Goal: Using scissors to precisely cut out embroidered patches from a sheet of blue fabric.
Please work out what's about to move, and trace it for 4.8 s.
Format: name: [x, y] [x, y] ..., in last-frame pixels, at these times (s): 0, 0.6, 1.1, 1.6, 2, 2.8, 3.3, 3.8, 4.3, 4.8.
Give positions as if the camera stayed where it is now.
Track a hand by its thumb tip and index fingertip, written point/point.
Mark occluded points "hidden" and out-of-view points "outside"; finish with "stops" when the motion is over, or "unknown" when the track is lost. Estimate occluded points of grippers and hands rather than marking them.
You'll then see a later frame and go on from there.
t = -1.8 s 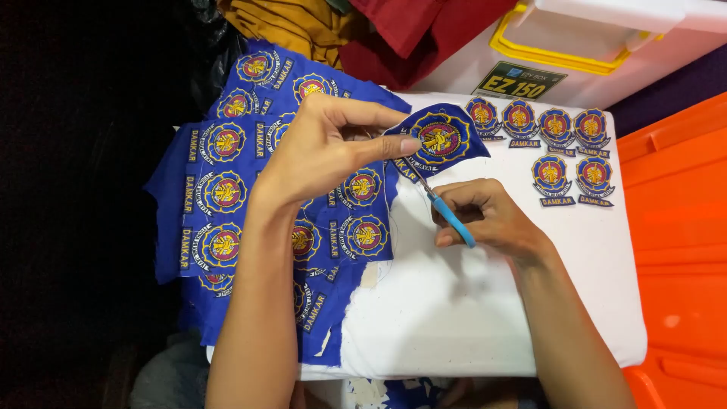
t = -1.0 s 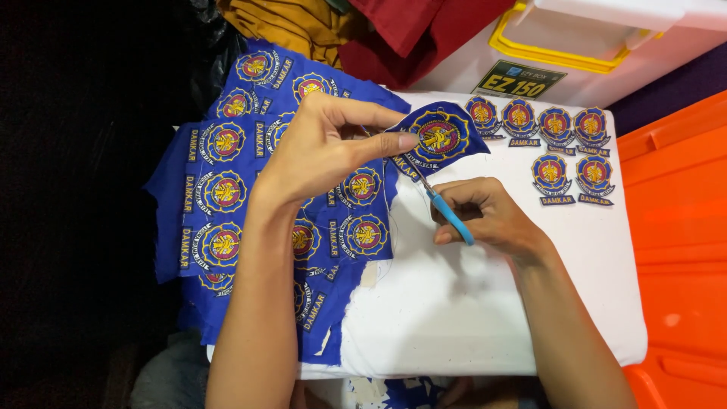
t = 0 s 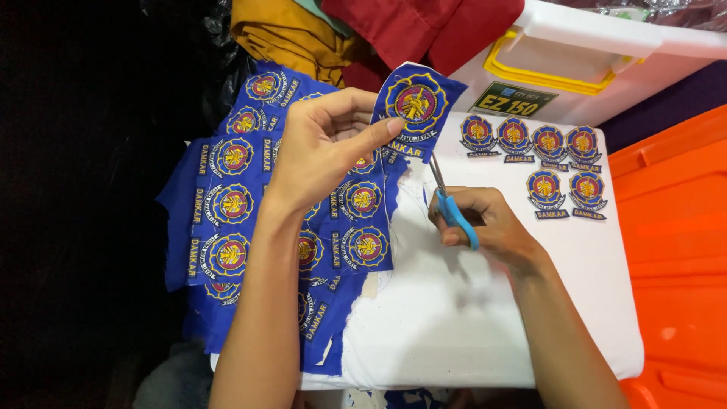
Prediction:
blue embroidered DAMKAR patch piece: [413, 109] [425, 128] [425, 133] [425, 135] [421, 136] [417, 133] [416, 131] [426, 123] [424, 141] [418, 156]
blue-handled scissors: [446, 201] [459, 196] [464, 193] [463, 195] [460, 192] [458, 190] [457, 189] [459, 193] [456, 204] [453, 214]
left hand: [401, 127]/[401, 107] [424, 151]/[421, 122] [430, 161]/[431, 119] [440, 159]/[438, 119] [435, 157]/[433, 121] [430, 155]/[427, 116] [431, 153]/[426, 115] [427, 148]/[422, 122] [421, 168]/[423, 130] [404, 174]/[410, 155]
right hand: [433, 238]/[445, 238] [449, 230]/[446, 234] [458, 226]/[440, 227] [452, 229]/[444, 229] [444, 223]/[449, 227] [438, 215]/[456, 224] [437, 215]/[455, 224] [441, 224]/[452, 228] [449, 240]/[457, 237] [461, 252]/[466, 252]

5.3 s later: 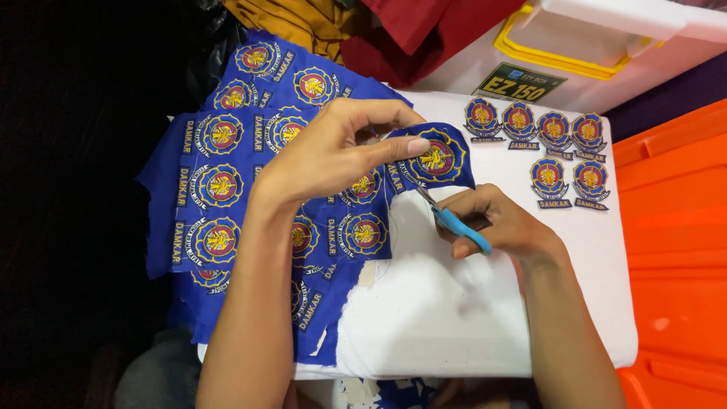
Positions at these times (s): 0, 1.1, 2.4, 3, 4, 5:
blue embroidered DAMKAR patch piece: [432, 159] [428, 129] [429, 131] [427, 140] [434, 163] [437, 174]
blue-handled scissors: [444, 215] [447, 201] [461, 188] [456, 194] [443, 215] [437, 220]
left hand: [429, 148]/[437, 139] [422, 126]/[427, 115] [432, 146]/[420, 120] [430, 158]/[417, 126] [434, 154]/[429, 150] [444, 163]/[446, 152]
right hand: [450, 256]/[466, 248] [452, 239]/[463, 231] [466, 225]/[461, 219] [459, 236]/[453, 220] [446, 256]/[462, 240] [443, 260]/[445, 228]

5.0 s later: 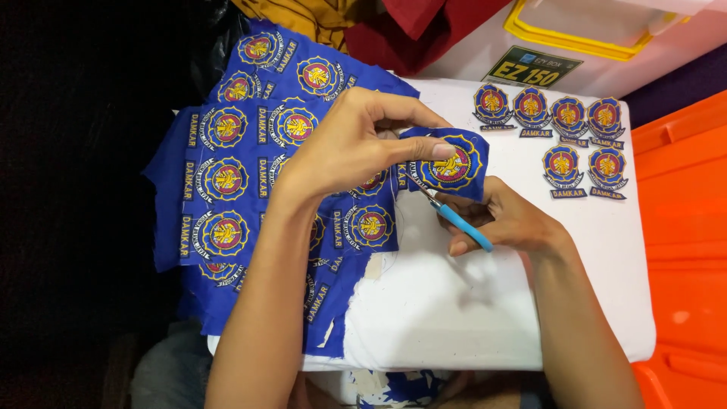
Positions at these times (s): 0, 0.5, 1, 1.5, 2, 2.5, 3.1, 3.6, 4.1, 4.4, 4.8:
blue embroidered DAMKAR patch piece: [444, 164] [445, 157] [445, 153] [443, 155] [448, 157] [445, 153] [450, 154] [449, 154] [452, 154] [450, 152] [452, 148]
left hand: [452, 151]/[454, 140] [453, 137]/[452, 132] [450, 136]/[449, 126] [449, 138]/[449, 125] [454, 140]/[457, 128] [450, 136]/[452, 122] stops
right hand: [452, 252]/[454, 219] [456, 247]/[461, 234] [456, 245]/[453, 238] [450, 244]/[455, 237] [456, 248]/[460, 239] [449, 246]/[459, 236] [454, 247]/[453, 236] [450, 247]/[457, 236] [450, 248]/[452, 234] [449, 246]/[461, 236] [448, 243]/[462, 236]

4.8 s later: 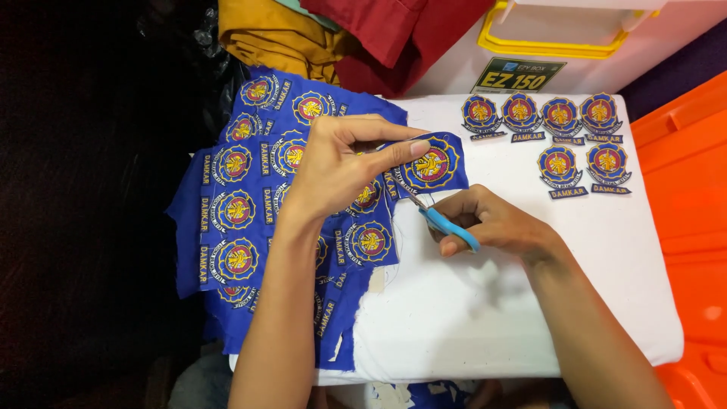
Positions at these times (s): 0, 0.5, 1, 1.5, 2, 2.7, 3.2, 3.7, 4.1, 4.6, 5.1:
blue embroidered DAMKAR patch piece: [426, 164] [429, 166] [428, 164] [431, 165] [429, 166] [429, 170] [428, 171] [431, 171] [429, 169] [431, 167] [424, 142]
left hand: [425, 149]/[425, 135] [428, 151]/[429, 136] [422, 147]/[425, 137] [421, 146]/[426, 134] [419, 145]/[424, 134] [422, 151]/[426, 138] [422, 149]/[428, 139] [425, 151]/[431, 140] [423, 148]/[428, 135] [423, 146]/[427, 134] [407, 124]/[415, 114]

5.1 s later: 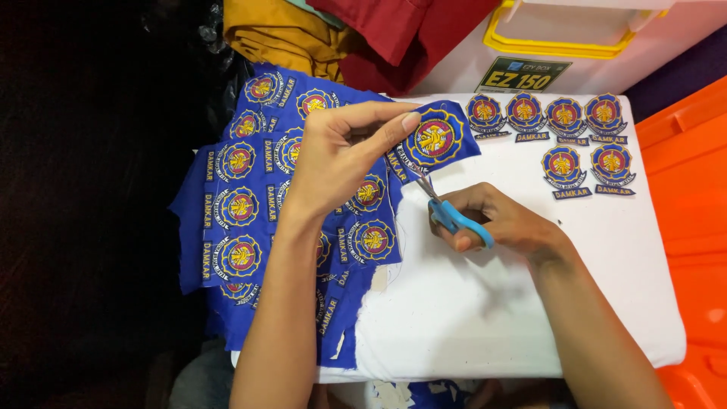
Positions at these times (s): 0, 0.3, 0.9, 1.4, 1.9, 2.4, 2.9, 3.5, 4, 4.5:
blue embroidered DAMKAR patch piece: [431, 140] [419, 121] [425, 133] [431, 137] [429, 135] [429, 144] [435, 148] [439, 144] stops
left hand: [414, 122]/[422, 111] [406, 119]/[408, 96] [414, 131]/[413, 104] [418, 138]/[421, 108] [417, 135]/[420, 106] [418, 144]/[420, 113] [424, 145]/[425, 120] [423, 146]/[426, 115] [422, 144]/[426, 110] [421, 142]/[424, 108]
right hand: [458, 245]/[456, 241] [454, 243]/[455, 237] [440, 244]/[454, 236] [437, 241]/[456, 233] [436, 245]/[454, 235] [435, 246]/[456, 235] [436, 245]/[455, 235] [452, 245]/[454, 239] [449, 243]/[455, 236] [445, 241]/[460, 234]

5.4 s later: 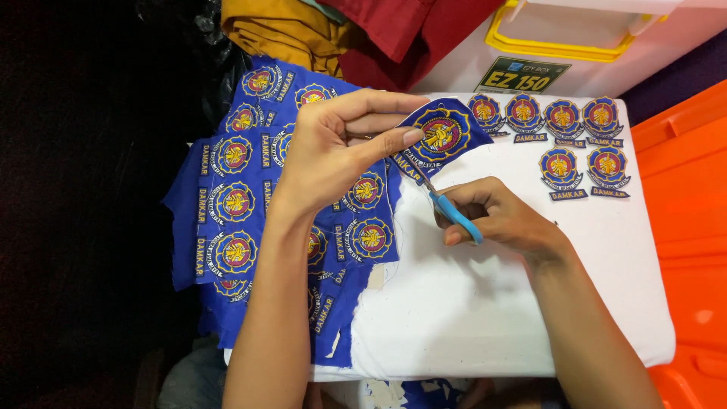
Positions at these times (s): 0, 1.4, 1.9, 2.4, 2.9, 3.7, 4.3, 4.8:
blue embroidered DAMKAR patch piece: [436, 136] [435, 133] [433, 132] [429, 135] [430, 144] [429, 141] [426, 129] [423, 122]
blue-handled scissors: [441, 200] [440, 198] [443, 202] [459, 210] [457, 209] [453, 209] [451, 203] [453, 201]
left hand: [420, 139]/[424, 103] [416, 136]/[422, 101] [418, 135]/[420, 101] [414, 135]/[418, 103] [414, 136]/[420, 111] [417, 135]/[421, 105] [412, 129]/[410, 102] [407, 125]/[403, 97]
right hand: [443, 239]/[464, 232] [442, 237]/[463, 232] [448, 239]/[456, 233] [466, 253]/[485, 236] [461, 253]/[479, 236] [455, 255]/[480, 238] [450, 244]/[485, 232] [450, 239]/[478, 232]

